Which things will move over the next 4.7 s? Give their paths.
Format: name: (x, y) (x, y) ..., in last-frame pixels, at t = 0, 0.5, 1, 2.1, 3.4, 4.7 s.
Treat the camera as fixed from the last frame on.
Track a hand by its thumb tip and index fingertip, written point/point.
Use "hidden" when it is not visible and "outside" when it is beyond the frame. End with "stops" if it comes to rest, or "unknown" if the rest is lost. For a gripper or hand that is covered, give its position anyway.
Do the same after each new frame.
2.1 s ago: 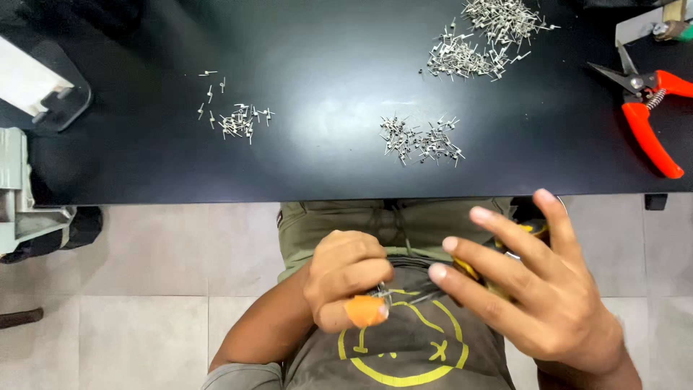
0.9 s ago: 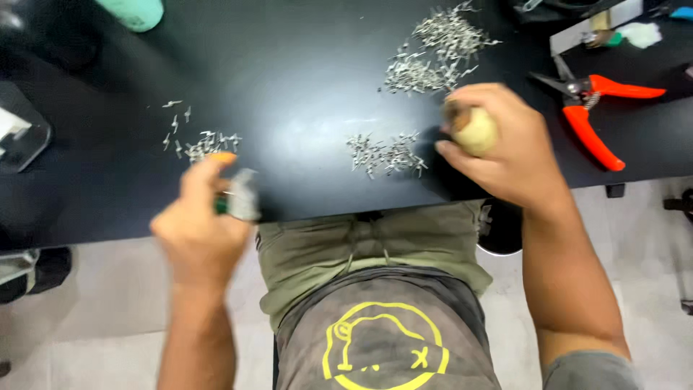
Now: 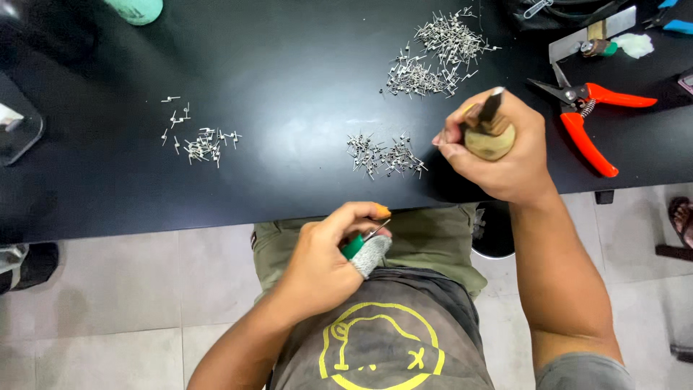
knife with yellow wrapped handle: (488, 128) (507, 169) (469, 225) (414, 252) (406, 249) (406, 248)
green-handled needle tool: (357, 244) (383, 247) (389, 253) (346, 232) hidden (344, 234)
small metal torsion spring: (440, 139) (430, 187) (420, 235) (376, 209) stops
left hand: (375, 251)/(382, 218) (394, 242)/(413, 225) (396, 249)/(414, 239) (374, 228)/(378, 209) (362, 226)/(371, 210) (363, 230)/(372, 210)
right hand: (442, 140)/(461, 130) (470, 197)/(483, 163) (413, 241)/(433, 220) (397, 266)/(402, 222) (392, 260)/(390, 222) (396, 264)/(390, 222)

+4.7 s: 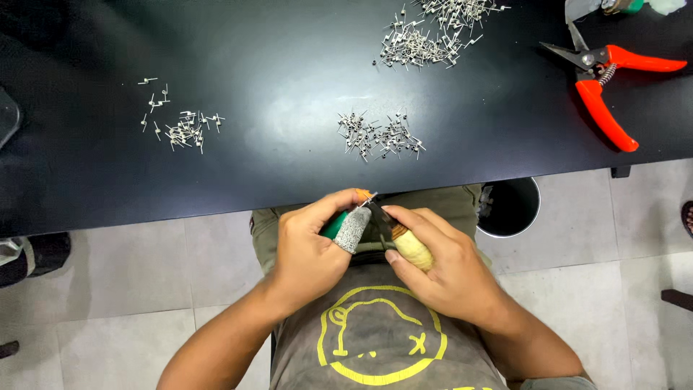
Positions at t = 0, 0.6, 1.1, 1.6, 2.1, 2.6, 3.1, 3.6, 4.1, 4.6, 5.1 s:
knife with yellow wrapped handle: (403, 236) (406, 236) (400, 237) (401, 242) (401, 238) (403, 239) (403, 239) (445, 242) (441, 281) (440, 270) (432, 191)
green-handled needle tool: (337, 223) (334, 225) (333, 227) (331, 224) (330, 228) hidden hidden hidden (349, 312) (348, 303) (249, 224)
small metal torsion spring: (370, 198) (368, 199) (365, 201) (362, 200) (358, 200) (361, 203) (361, 231) (361, 267) (360, 313) (360, 305) hidden
left hand: (356, 218)/(365, 197) (351, 216)/(361, 205) (355, 217)/(358, 201) (356, 220)/(363, 199) (350, 222)/(355, 201) (341, 224)/(354, 208) (360, 208)/(360, 207) (356, 276)/(353, 264) (348, 323)/(345, 328) (345, 322)/(342, 314) (340, 302)/(329, 300)
right hand: (393, 253)/(386, 209) (395, 254)/(387, 209) (390, 255)/(384, 210) (392, 257)/(382, 213) (392, 256)/(383, 211) (393, 256)/(383, 213) (403, 250)/(388, 211) (431, 251)/(412, 240) (436, 286)/(404, 280) (428, 282)/(402, 268) (443, 228)/(427, 218)

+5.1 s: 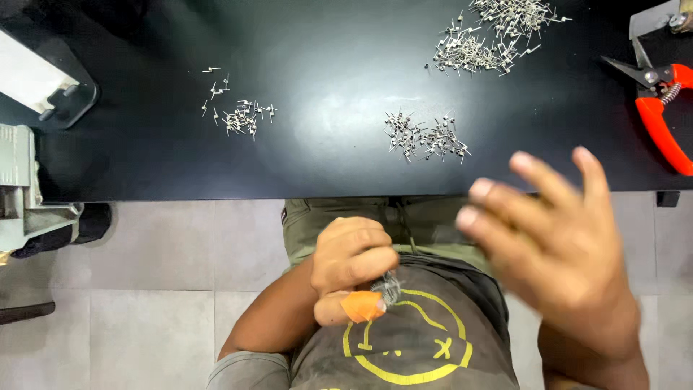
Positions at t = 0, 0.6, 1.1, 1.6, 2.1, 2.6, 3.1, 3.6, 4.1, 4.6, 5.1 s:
knife with yellow wrapped handle: (474, 196) (469, 137) (505, 98) (519, 186) (505, 216) (453, 234) (446, 238) stops
green-handled needle tool: (294, 212) (221, 145) (321, 178) (367, 204) (414, 231) (377, 208) (377, 213) hidden hidden hidden (371, 214)
small metal torsion spring: hidden hidden hidden (457, 202) (448, 222) (414, 182) (417, 191) (417, 184) (411, 194) stops
left hand: (377, 294)/(366, 291) (232, 120)/(223, 101) (347, 168)/(340, 141) (433, 213)/(453, 209) (426, 230)/(446, 218) (408, 204)/(415, 182) (410, 208)/(417, 190) (371, 210)/(405, 182) (375, 213)/(403, 194) (403, 210)/(411, 204) (391, 215)/(408, 193)
right hand: (484, 234)/(470, 222) (473, 155)/(468, 139) (465, 118)/(486, 96) (451, 208)/(475, 178) (444, 223)/(468, 203) (436, 250)/(444, 195) (430, 249)/(434, 205) (428, 249)/(432, 205) (428, 253)/(429, 209) stops

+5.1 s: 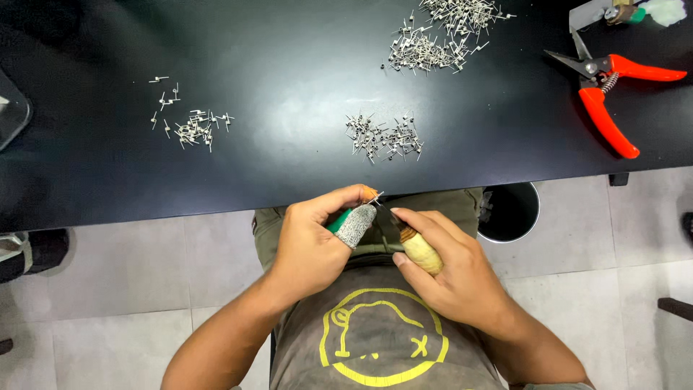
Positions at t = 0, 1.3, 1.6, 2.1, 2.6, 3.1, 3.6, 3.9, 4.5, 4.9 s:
knife with yellow wrapped handle: (412, 238) (412, 238) (412, 240) (400, 242) (447, 259) (440, 279) (518, 158) (439, 96) (509, 108) (483, 200)
green-handled needle tool: (340, 220) hidden hidden hidden hidden (360, 303) (251, 207) (202, 164) hidden hidden
small metal torsion spring: (376, 198) (374, 199) (373, 203) (372, 231) (370, 266) (368, 307) hidden hidden hidden hidden
left hand: (360, 219)/(375, 196) (356, 216)/(366, 206) (352, 223)/(361, 203) (365, 218)/(362, 209) (358, 292)/(359, 291) (360, 313)/(355, 313) (305, 223)/(302, 217) (220, 129)/(197, 126) (371, 200)/(377, 194) (403, 223)/(421, 215)
right hand: (400, 254)/(395, 210) (400, 256)/(393, 211) (401, 256)/(392, 212) (401, 251)/(391, 213) (433, 271)/(417, 263) (433, 283)/(405, 278) (466, 169)/(500, 118) (427, 127)/(429, 94) (451, 123)/(475, 94) (432, 212)/(452, 184)

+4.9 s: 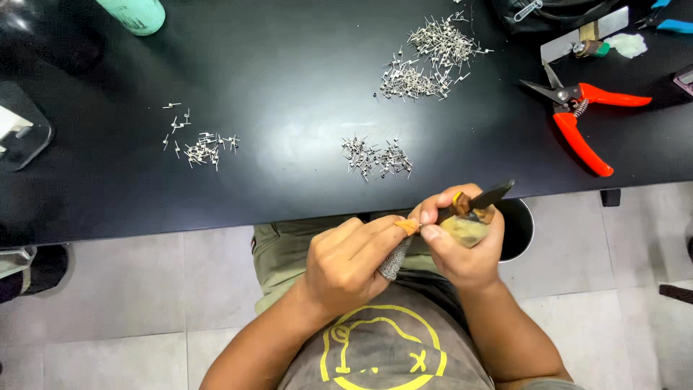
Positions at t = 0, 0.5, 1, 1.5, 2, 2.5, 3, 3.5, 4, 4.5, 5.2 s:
knife with yellow wrapped handle: (469, 216) (457, 229) (430, 222) (403, 246) (401, 247) stops
small metal torsion spring: (420, 225) (413, 223) (387, 210) (371, 205) (374, 203) (369, 210) (371, 210) (371, 211) (369, 208) (367, 211) (364, 216)
left hand: (393, 235)/(410, 228) (376, 241)/(402, 224) (371, 221)/(382, 208) (363, 226)/(371, 204) (340, 223)/(365, 202) (354, 220)/(360, 210) (370, 223)/(375, 217) (360, 227)/(370, 209) (358, 226)/(369, 206) (358, 231)/(364, 211) (361, 227)/(356, 216)
right hand: (422, 227)/(440, 201) (414, 225)/(434, 208) (399, 239)/(423, 187) (391, 261)/(388, 219) (390, 260)/(389, 218) (390, 262)/(388, 222) (390, 260)/(388, 220) (390, 264)/(387, 222) stops

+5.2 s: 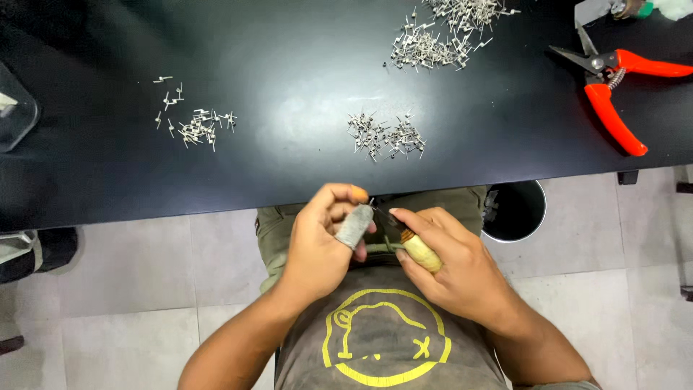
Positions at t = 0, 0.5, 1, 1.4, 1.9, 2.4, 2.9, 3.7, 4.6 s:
knife with yellow wrapped handle: (412, 239) (411, 248) (455, 277) (450, 281) (487, 222) (438, 142) (503, 84) (469, 206) (410, 233)
green-handled needle tool: hidden hidden (362, 307) (363, 308) (264, 220) (192, 155) (345, 217) (386, 238) (345, 217)
small metal torsion spring: (371, 202) (371, 244) (371, 310) (373, 310) hidden hidden hidden hidden hidden
small metal torsion spring: hidden hidden hidden hidden hidden hidden (438, 129) (416, 221) (381, 194)
left hand: (369, 213)/(363, 201) (362, 223)/(362, 211) (360, 321)/(360, 307) (360, 327)/(363, 307) (341, 276)/(328, 274) (200, 143)/(185, 108) (366, 207)/(369, 188) (403, 233)/(418, 220) (372, 213)/(382, 188)
right hand: (402, 253)/(394, 212) (416, 245)/(401, 213) (443, 281)/(419, 278) (441, 287)/(414, 278) (463, 206)/(456, 189) (431, 157)/(434, 140) (439, 118)/(464, 83) (410, 224)/(429, 195) (395, 246)/(395, 203)

